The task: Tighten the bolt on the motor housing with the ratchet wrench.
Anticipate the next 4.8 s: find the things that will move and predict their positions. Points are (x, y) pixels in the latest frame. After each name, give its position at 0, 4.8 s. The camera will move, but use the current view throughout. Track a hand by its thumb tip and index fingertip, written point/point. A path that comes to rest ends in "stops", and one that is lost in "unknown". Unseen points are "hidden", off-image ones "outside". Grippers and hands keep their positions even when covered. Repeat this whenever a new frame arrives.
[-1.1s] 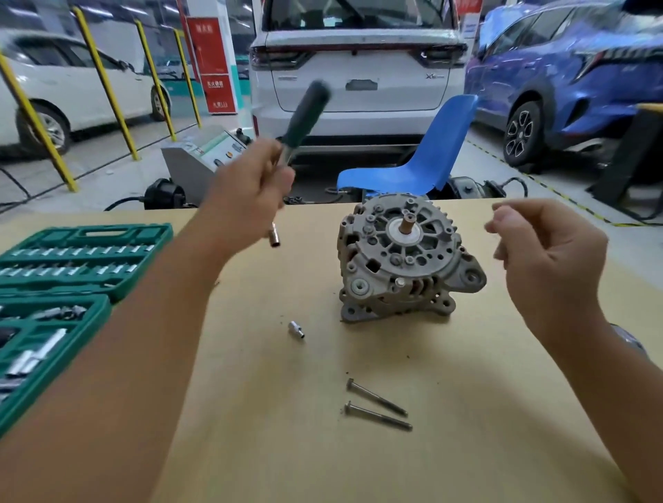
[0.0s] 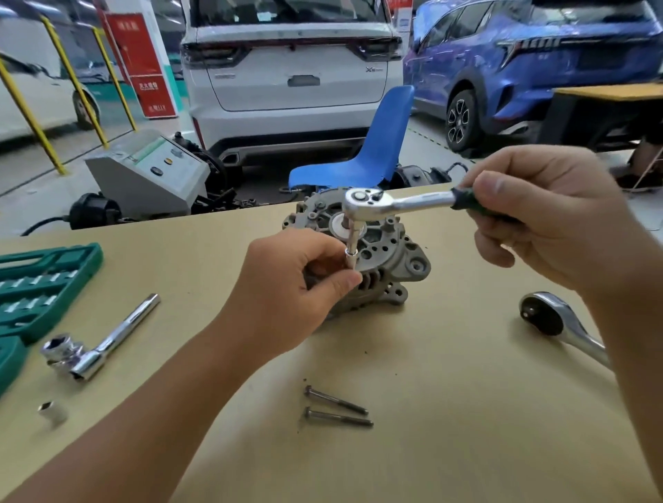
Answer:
ratchet wrench with dark green handle: (425, 201) (365, 212)
left hand: (357, 275)/(351, 266) (350, 256)/(348, 261)

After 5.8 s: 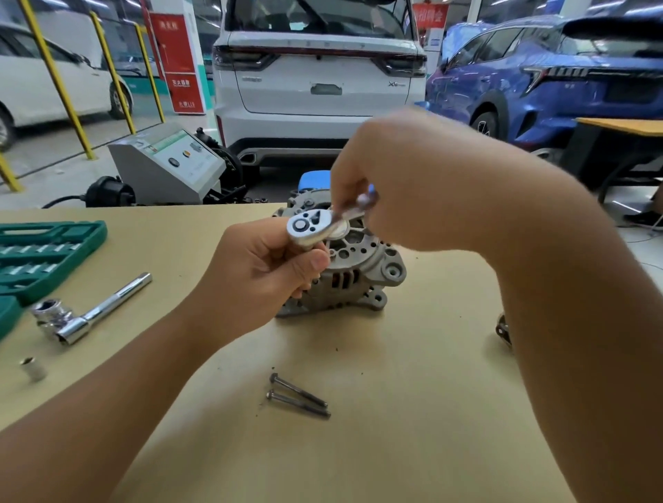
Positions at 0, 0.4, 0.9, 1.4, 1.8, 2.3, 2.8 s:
ratchet wrench with dark green handle: (344, 216) (339, 205) (376, 303) (328, 225) (329, 228) (336, 258) (341, 221)
left hand: (323, 252)/(330, 252) (327, 249)/(320, 262) (340, 248)/(324, 267) (326, 252)/(323, 256) (328, 247)/(318, 262) (332, 236)/(331, 260) (322, 250)/(326, 259)
right hand: (384, 208)/(355, 204) (367, 188)/(344, 190) (330, 226)/(323, 205) (350, 203)/(335, 203) (345, 208)/(326, 212) (307, 234)/(361, 227) (355, 220)/(350, 221)

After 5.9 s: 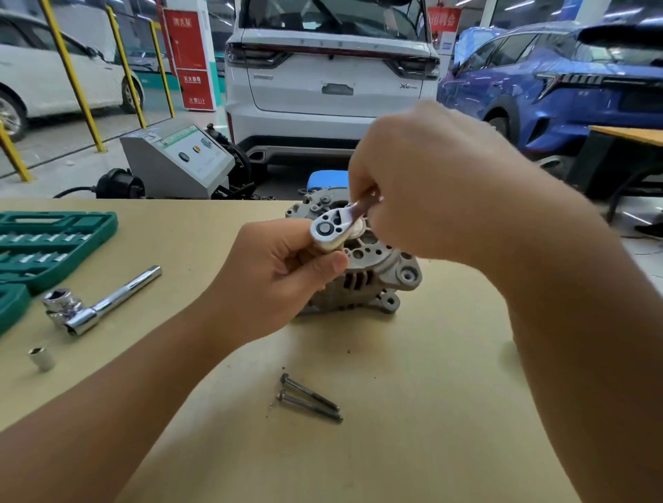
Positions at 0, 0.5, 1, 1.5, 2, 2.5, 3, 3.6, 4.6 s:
ratchet wrench with dark green handle: (356, 209) (358, 259) (365, 236) (355, 225) (363, 247) (364, 210) (351, 251) (367, 213) (365, 208)
left hand: (341, 250)/(342, 260) (345, 243)/(345, 255) (355, 243)/(341, 273) (344, 248)/(333, 269) (341, 239)/(342, 247) (346, 252)/(345, 251) (346, 252)/(340, 259) (339, 281)/(322, 266) (334, 273)/(318, 255)

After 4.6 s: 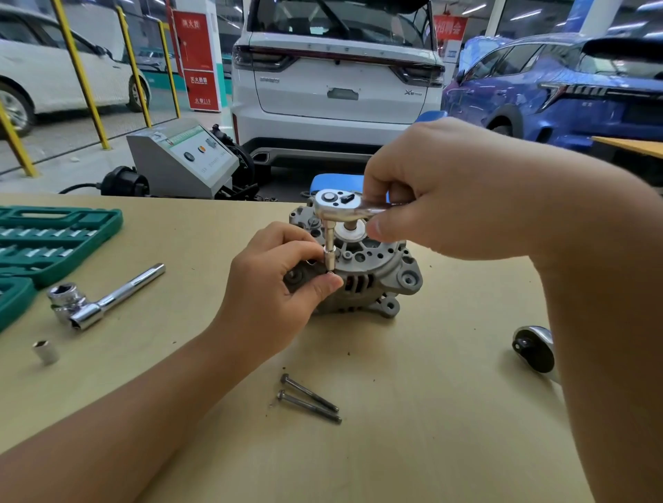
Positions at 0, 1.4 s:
left hand: (336, 276)/(321, 257) (345, 259)/(339, 254)
right hand: (355, 221)/(375, 219) (375, 210)/(351, 214)

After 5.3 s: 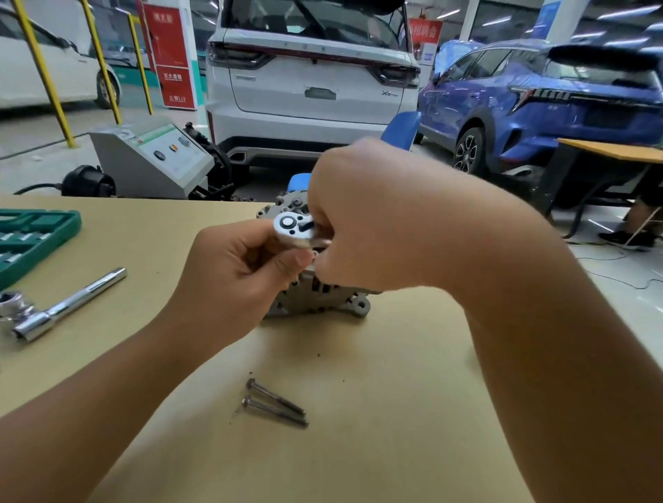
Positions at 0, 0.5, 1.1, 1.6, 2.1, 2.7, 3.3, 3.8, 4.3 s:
ratchet wrench with dark green handle: (319, 243) (311, 250) (317, 247) (324, 214) (325, 256) (326, 223) (328, 259) (315, 239) (324, 219)
left hand: (310, 248)/(314, 243) (312, 249)/(319, 246) (311, 256)/(312, 259) (309, 249)/(311, 242) (322, 245)/(321, 247) (308, 253)/(309, 250) (310, 250)/(314, 244) (301, 254)/(300, 249) (310, 252)/(309, 239)

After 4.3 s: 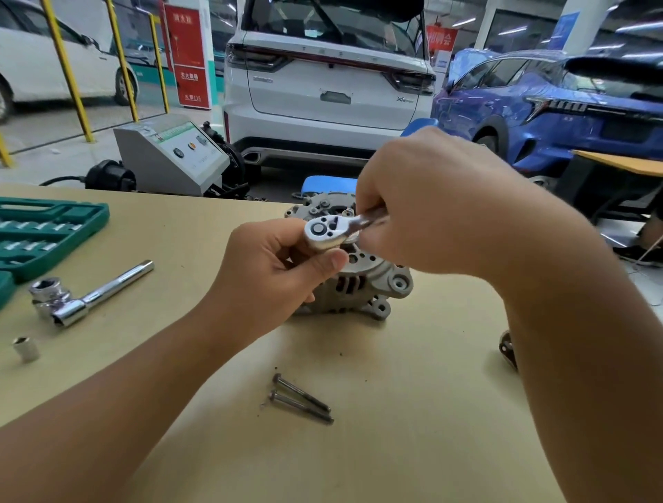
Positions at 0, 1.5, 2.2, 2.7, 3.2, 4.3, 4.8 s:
ratchet wrench with dark green handle: (357, 222) (350, 233) (358, 225) (353, 262) (352, 247) (349, 255) (351, 225)
right hand: (364, 224)/(367, 227) (347, 239)/(364, 234) (361, 227)/(361, 222) (352, 256)/(369, 252) (362, 240)/(362, 240) (361, 257)/(366, 233) (369, 220)/(365, 217)

